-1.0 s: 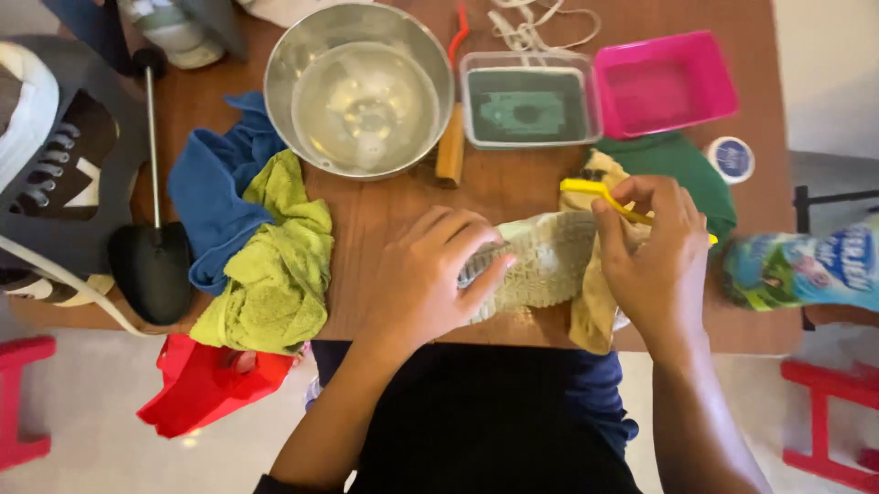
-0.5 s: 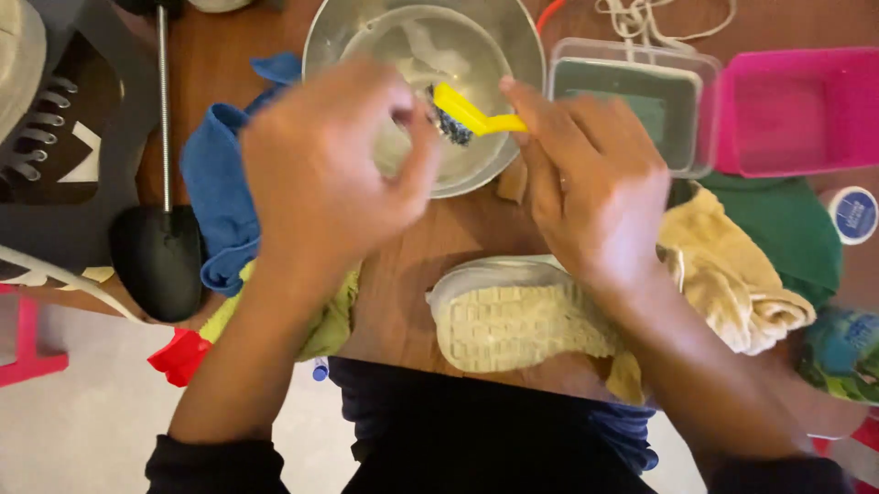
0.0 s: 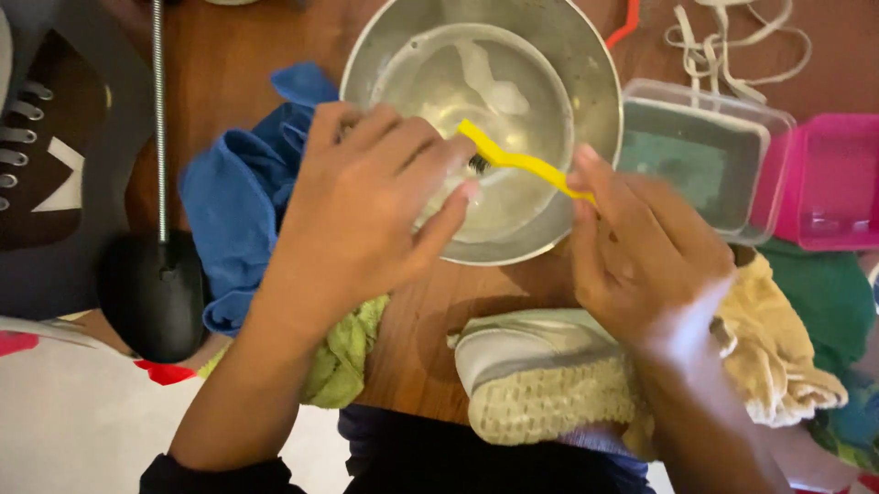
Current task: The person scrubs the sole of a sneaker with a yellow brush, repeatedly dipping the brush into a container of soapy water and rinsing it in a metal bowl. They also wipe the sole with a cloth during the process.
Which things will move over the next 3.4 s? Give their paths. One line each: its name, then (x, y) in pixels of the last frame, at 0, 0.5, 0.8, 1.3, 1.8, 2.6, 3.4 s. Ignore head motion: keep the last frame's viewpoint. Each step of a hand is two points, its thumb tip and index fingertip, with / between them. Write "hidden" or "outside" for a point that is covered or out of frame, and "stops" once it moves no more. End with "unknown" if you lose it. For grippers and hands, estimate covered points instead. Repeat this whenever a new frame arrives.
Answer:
yellow brush: (538, 167) (542, 177) (530, 163) (539, 178) (540, 184) (560, 202) (550, 206)
left hand: (466, 178)/(462, 157) (471, 197)/(463, 146) (469, 194)/(464, 139) (470, 195)/(466, 111) (469, 198)/(459, 123) (460, 184)/(475, 122) (452, 169)/(466, 153)
right hand: (596, 192)/(586, 160) (574, 211)/(583, 183) (590, 213)/(577, 181) (614, 226)/(587, 205) (616, 228)/(589, 208) (676, 277)/(646, 239) (636, 233)/(599, 218)

